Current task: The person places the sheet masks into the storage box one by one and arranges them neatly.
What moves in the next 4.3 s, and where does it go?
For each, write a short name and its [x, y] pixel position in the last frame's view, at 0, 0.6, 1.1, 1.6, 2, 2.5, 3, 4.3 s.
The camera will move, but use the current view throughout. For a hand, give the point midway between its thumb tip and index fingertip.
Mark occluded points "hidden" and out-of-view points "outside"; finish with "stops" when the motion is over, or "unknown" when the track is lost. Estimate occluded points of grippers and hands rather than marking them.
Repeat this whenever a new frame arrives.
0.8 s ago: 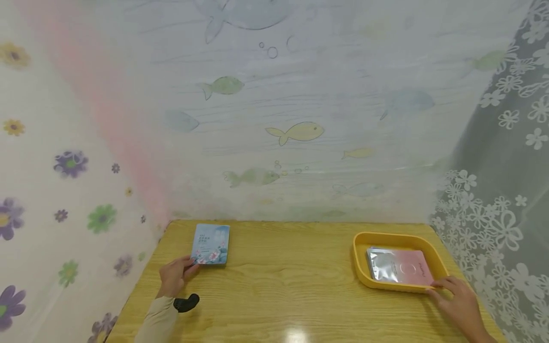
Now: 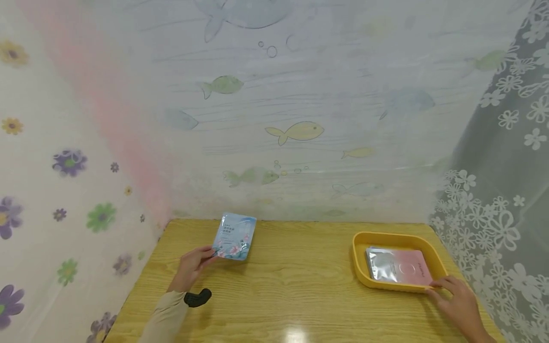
blue floral sheet mask packet: [234, 236] [258, 232] [286, 230] [312, 230] [332, 233] [355, 232] [373, 240] [396, 260]
left hand: [210, 248] [231, 240] [257, 232] [284, 230] [302, 229] [324, 227] [343, 231] [368, 243]

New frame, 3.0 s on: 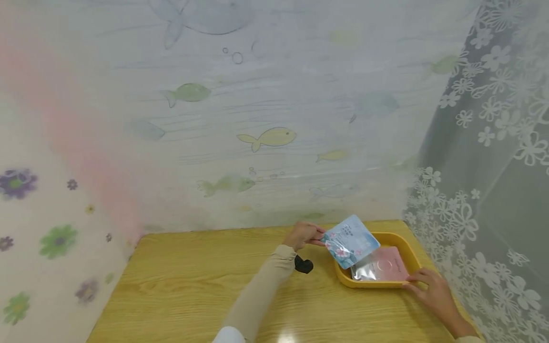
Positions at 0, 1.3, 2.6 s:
blue floral sheet mask packet: [351, 241] [374, 259] [372, 261]
left hand: [322, 234] [347, 243] unknown

